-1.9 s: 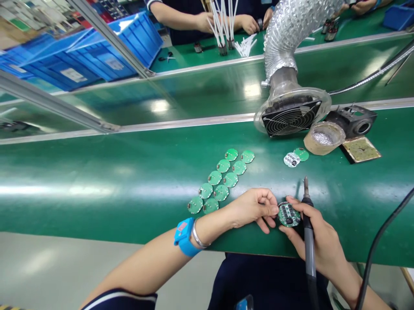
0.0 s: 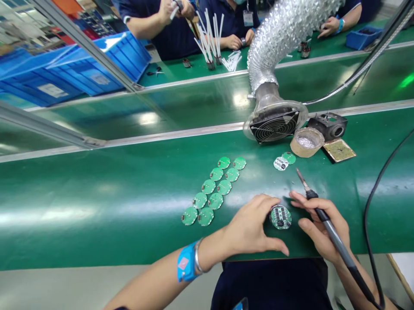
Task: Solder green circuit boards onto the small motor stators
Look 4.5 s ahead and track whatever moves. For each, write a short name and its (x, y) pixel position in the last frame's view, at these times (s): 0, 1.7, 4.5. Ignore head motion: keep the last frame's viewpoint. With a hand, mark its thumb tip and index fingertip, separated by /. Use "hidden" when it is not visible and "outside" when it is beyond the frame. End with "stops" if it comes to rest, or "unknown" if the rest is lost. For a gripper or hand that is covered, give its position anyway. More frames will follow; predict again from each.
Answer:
soldering iron: (327, 224) (301, 181) hidden
stator with circuit board on top: (280, 217) (124, 115) (124, 115)
round green circuit board: (281, 164) (282, 183) hidden
round green circuit board: (239, 164) (234, 191) hidden
left hand: (290, 251)/(283, 203) (217, 204)/(229, 199) (245, 147)/(256, 152)
right hand: (298, 221)/(304, 207) (288, 190)/(285, 180) unknown

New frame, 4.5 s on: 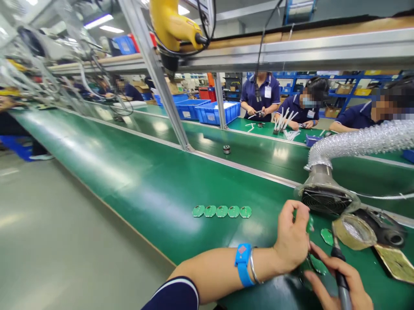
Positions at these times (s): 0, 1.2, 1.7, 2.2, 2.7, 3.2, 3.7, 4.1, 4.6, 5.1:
soldering iron: hidden hidden (346, 285) (345, 282) (339, 266) (361, 284) (325, 309) (325, 303) (323, 307) (332, 309)
small motor stator with red coils: hidden (238, 148) (245, 154) (286, 295) (298, 292) (298, 285) (297, 281) (296, 283) (301, 286) (304, 288)
round green circuit board: (327, 236) (327, 236) (327, 236) (327, 236) (327, 241) (341, 262) (303, 281) (301, 277) (303, 280) (306, 280)
round green circuit board: hidden hidden (321, 256) (324, 265) stops
left hand: (303, 207)/(307, 215) (242, 155)/(239, 151) (247, 159)/(244, 156) (273, 291)/(283, 297) (280, 297)/(301, 292) (289, 303)/(295, 263) (278, 274)/(278, 270) (281, 268)/(286, 274) (296, 286)/(292, 285) (297, 289)/(295, 291)

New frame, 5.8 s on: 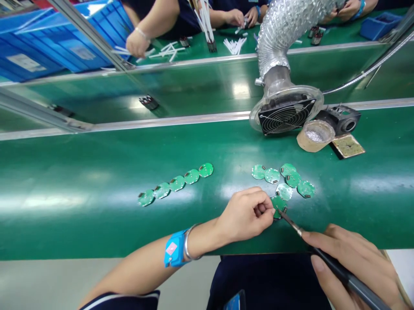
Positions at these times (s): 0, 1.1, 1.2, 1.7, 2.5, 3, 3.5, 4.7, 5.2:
soldering iron: (330, 261) (306, 230) (306, 230) (315, 231) (349, 273) (344, 267) (349, 262) (299, 215) (330, 231)
left hand: (270, 212)/(271, 215) (264, 209)/(269, 209) (258, 210)/(265, 207) (278, 220)/(271, 221) (271, 217)/(274, 222) (270, 215)/(273, 218) (268, 215)/(272, 219) (274, 211)/(269, 215) (267, 210)/(267, 213)
right hand: (321, 251)/(307, 237) (286, 217)/(278, 210) (285, 217)/(277, 209) (289, 219)/(284, 213) (332, 259)/(316, 239) (327, 257)/(310, 242) (335, 250)/(321, 237) (284, 204)/(276, 203) (307, 220)/(296, 201)

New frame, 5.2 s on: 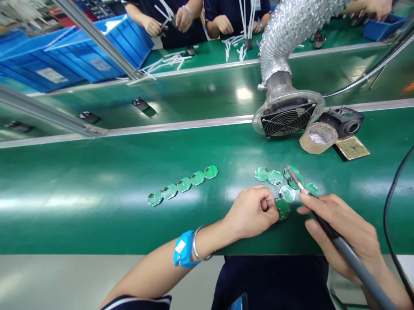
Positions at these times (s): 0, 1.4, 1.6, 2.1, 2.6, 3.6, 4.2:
soldering iron: (331, 232) (344, 253) (321, 231) (310, 219) (309, 219) (304, 216) (301, 228)
left hand: (270, 211)/(270, 214) (271, 212)/(268, 214) (271, 212)/(269, 214) (279, 221)/(273, 210) (274, 217)/(272, 207) (288, 228)/(280, 204) (289, 229)/(282, 199)
right hand: (309, 221)/(297, 202) (325, 238)/(312, 227) (300, 219)/(291, 213) (292, 210)/(281, 212) (287, 216)/(280, 208) (281, 230)/(282, 204) (285, 219)/(284, 203)

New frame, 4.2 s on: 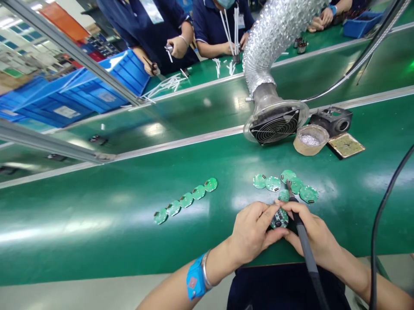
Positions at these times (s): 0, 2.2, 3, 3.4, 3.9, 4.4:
soldering iron: (301, 232) (305, 205) (306, 223) (308, 221) (307, 222) (330, 212)
small motor stator with red coils: (279, 221) (274, 205) (279, 211) (276, 211) (274, 212) (231, 168)
round green circuit board: (279, 219) (277, 205) (278, 209) (276, 209) (273, 210) (227, 166)
small motor stator with red coils: hidden (169, 120) (237, 171) (237, 171) (237, 171) (245, 183)
left hand: (289, 235)/(280, 205) (180, 121)/(174, 122) (272, 207)/(273, 209) (273, 202)/(273, 207) (282, 228)/(276, 205) (242, 175)/(228, 153)
right hand: (285, 225)/(282, 209) (286, 221)/(288, 205) (284, 220)/(287, 204) (284, 219)/(288, 203) (285, 220)/(287, 203) (305, 207)/(309, 198)

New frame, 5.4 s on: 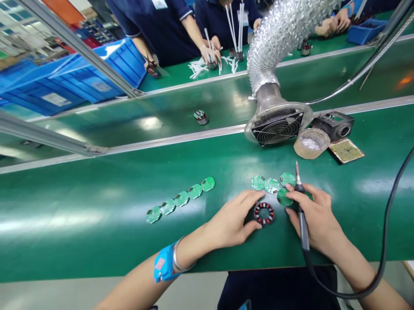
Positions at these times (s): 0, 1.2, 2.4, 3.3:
soldering iron: (302, 214) (291, 223) (289, 222) (310, 273)
small motor stator with red coils: (263, 214) (265, 218) (267, 217) (272, 218)
round green circuit board: (285, 196) (272, 217) (269, 210) (274, 213)
left hand: (258, 225)/(267, 195) (256, 213)/(261, 209) (271, 220)/(266, 222) (265, 217)/(264, 220)
right hand: (292, 207)/(287, 196) (281, 219)/(264, 210) (276, 213)/(261, 209) (305, 263)/(286, 246)

